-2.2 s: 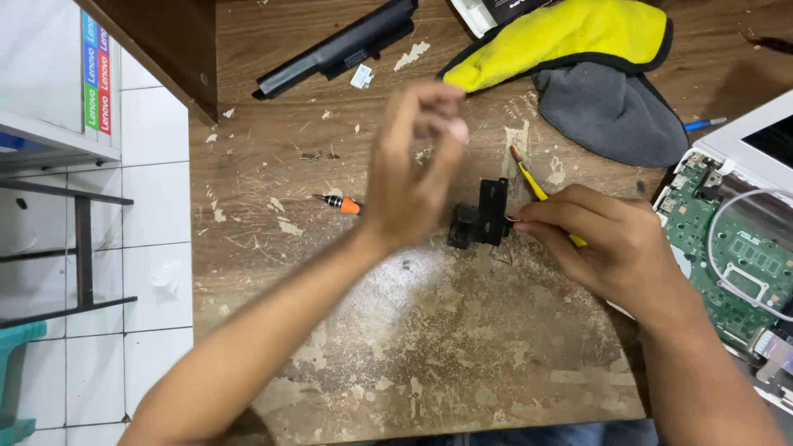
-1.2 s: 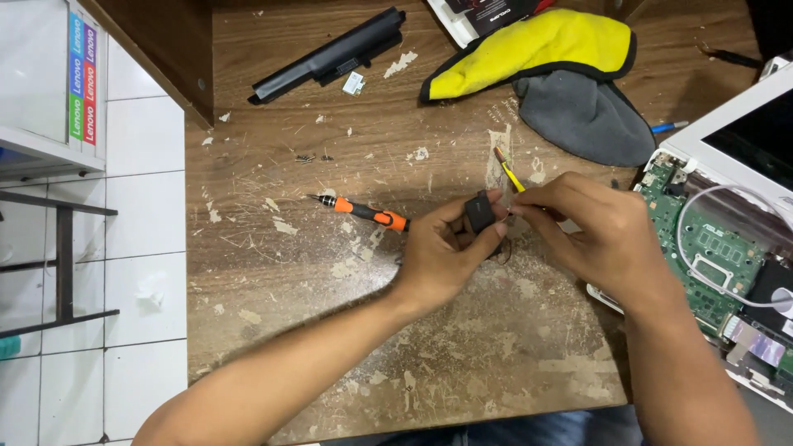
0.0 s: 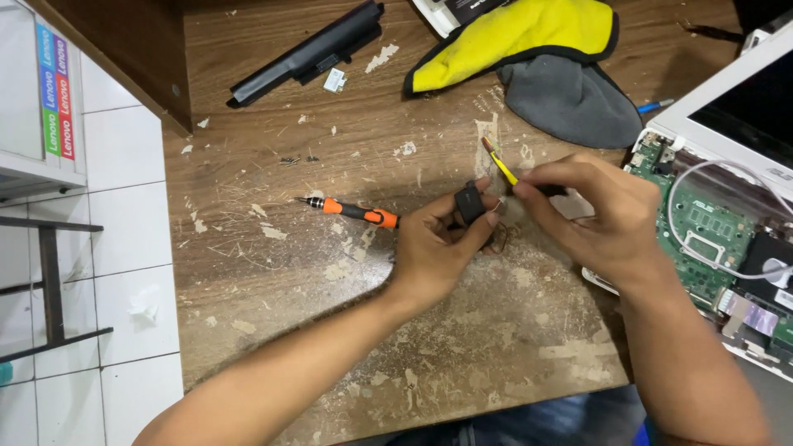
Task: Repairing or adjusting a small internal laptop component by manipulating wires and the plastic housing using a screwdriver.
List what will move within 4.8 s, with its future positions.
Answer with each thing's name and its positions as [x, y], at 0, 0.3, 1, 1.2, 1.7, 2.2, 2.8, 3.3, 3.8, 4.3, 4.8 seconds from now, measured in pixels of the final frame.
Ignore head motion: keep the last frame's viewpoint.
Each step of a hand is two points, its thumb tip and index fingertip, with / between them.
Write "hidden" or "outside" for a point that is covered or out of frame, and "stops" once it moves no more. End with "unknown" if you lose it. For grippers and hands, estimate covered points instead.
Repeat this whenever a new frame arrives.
black plastic laptop speaker with wires: [470, 207] [470, 210] [469, 213] [466, 215] [462, 219] [462, 217] [462, 218] [466, 214] [482, 234] [462, 224] [458, 219]
black tweezers: [548, 190] [548, 185] [529, 193] [521, 192] [525, 192] [529, 186] [523, 187] [522, 205] [522, 213] [508, 219] [509, 212]
left hand: [495, 220]/[491, 191] [495, 221]/[491, 192] [494, 219]/[486, 189] [498, 221]/[485, 194] [493, 220]/[478, 207] [491, 219]/[476, 208] [491, 217]/[477, 205] [472, 198]/[476, 174] [473, 220]/[486, 175] unknown
right hand: [514, 192]/[526, 183] [516, 184]/[524, 178] [501, 190]/[504, 173] [497, 200]/[499, 190] [510, 206]/[513, 193] [514, 189]/[518, 180] [502, 198]/[508, 185] [503, 218]/[487, 182] [502, 223]/[503, 214] [501, 227]/[502, 224] [505, 223]/[500, 213]

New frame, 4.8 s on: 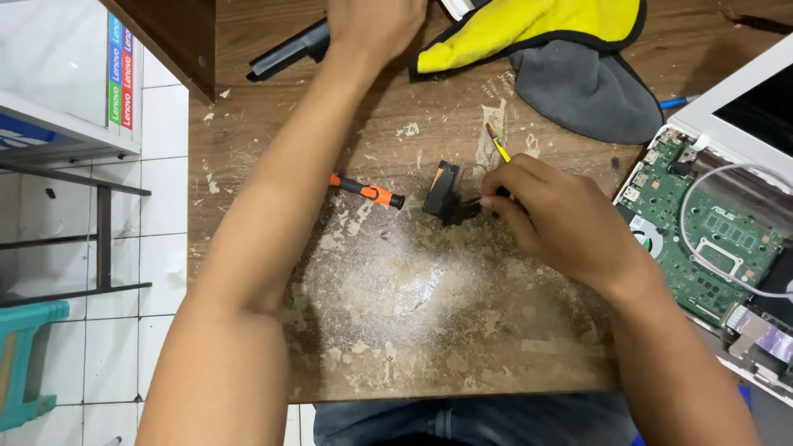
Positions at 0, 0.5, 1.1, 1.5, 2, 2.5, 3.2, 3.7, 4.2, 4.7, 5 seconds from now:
black plastic laptop speaker with wires: [446, 197] [457, 198] [457, 193] [451, 189] [456, 202] [461, 204] [463, 200] stops
black tweezers: [497, 193] [513, 178] [505, 175] [505, 173] [513, 176] [529, 175] [517, 179] [517, 175] [499, 174] [516, 164] [511, 174]
left hand: outside/[414, 12] [460, 212]/[458, 167] [473, 198]/[477, 189] [469, 195]/[479, 180] [466, 196]/[484, 194] [476, 217]/[494, 197] [473, 212]/[492, 188] [473, 210]/[488, 188] stops
right hand: [492, 204]/[489, 194] [494, 185]/[501, 183] [485, 191]/[487, 183] [486, 194]/[489, 160] [488, 180]/[493, 158] [500, 171]/[510, 172] [486, 177]/[501, 176] [486, 174]/[494, 164] [483, 179]/[479, 165] [493, 165]/[503, 164] [485, 175]/[493, 171]

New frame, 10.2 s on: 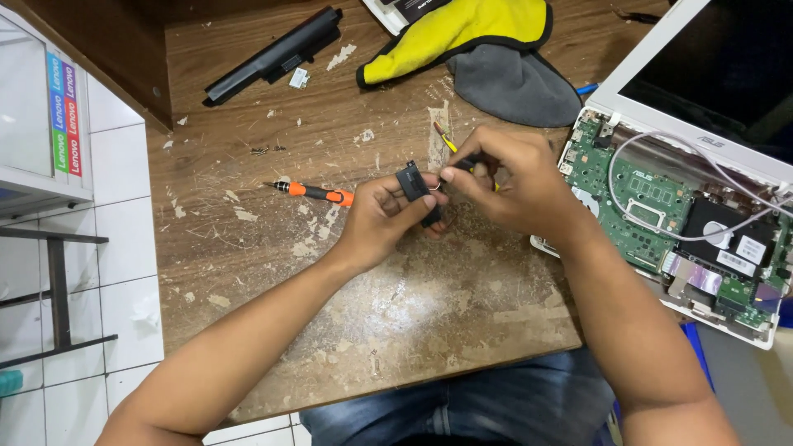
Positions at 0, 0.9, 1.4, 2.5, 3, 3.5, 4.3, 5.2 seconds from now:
left hand: [431, 199]/[438, 181] [423, 184]/[429, 188] stops
right hand: [447, 167]/[451, 161] [439, 170]/[435, 161] [440, 166]/[438, 155] [441, 168]/[438, 155] [446, 167]/[445, 154] [442, 170]/[438, 158] [448, 162]/[445, 147] [440, 166]/[437, 153]

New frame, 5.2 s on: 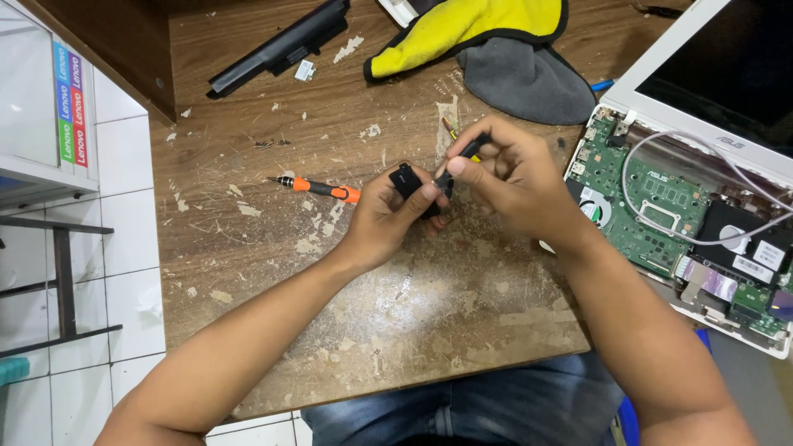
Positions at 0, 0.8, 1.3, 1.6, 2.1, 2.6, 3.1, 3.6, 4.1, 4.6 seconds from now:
black tweezers: [468, 152] [474, 146] [460, 170] [464, 170] [468, 180] [454, 184] [469, 177] [469, 178] [470, 170] [466, 171]
left hand: [433, 185]/[437, 191] [435, 187]/[439, 191] [445, 202]/[443, 203] [444, 203]/[443, 206] [435, 190]/[440, 197] [435, 198]/[439, 205] [439, 203]/[443, 209] [443, 203]/[444, 207] stops
right hand: [449, 164]/[446, 150] [457, 155]/[456, 144] [442, 179]/[442, 174] [446, 179]/[442, 176] [438, 186]/[439, 183] [433, 186]/[430, 189] [438, 183]/[437, 182] [442, 185]/[443, 182] [447, 175]/[446, 171] [444, 175]/[444, 172]

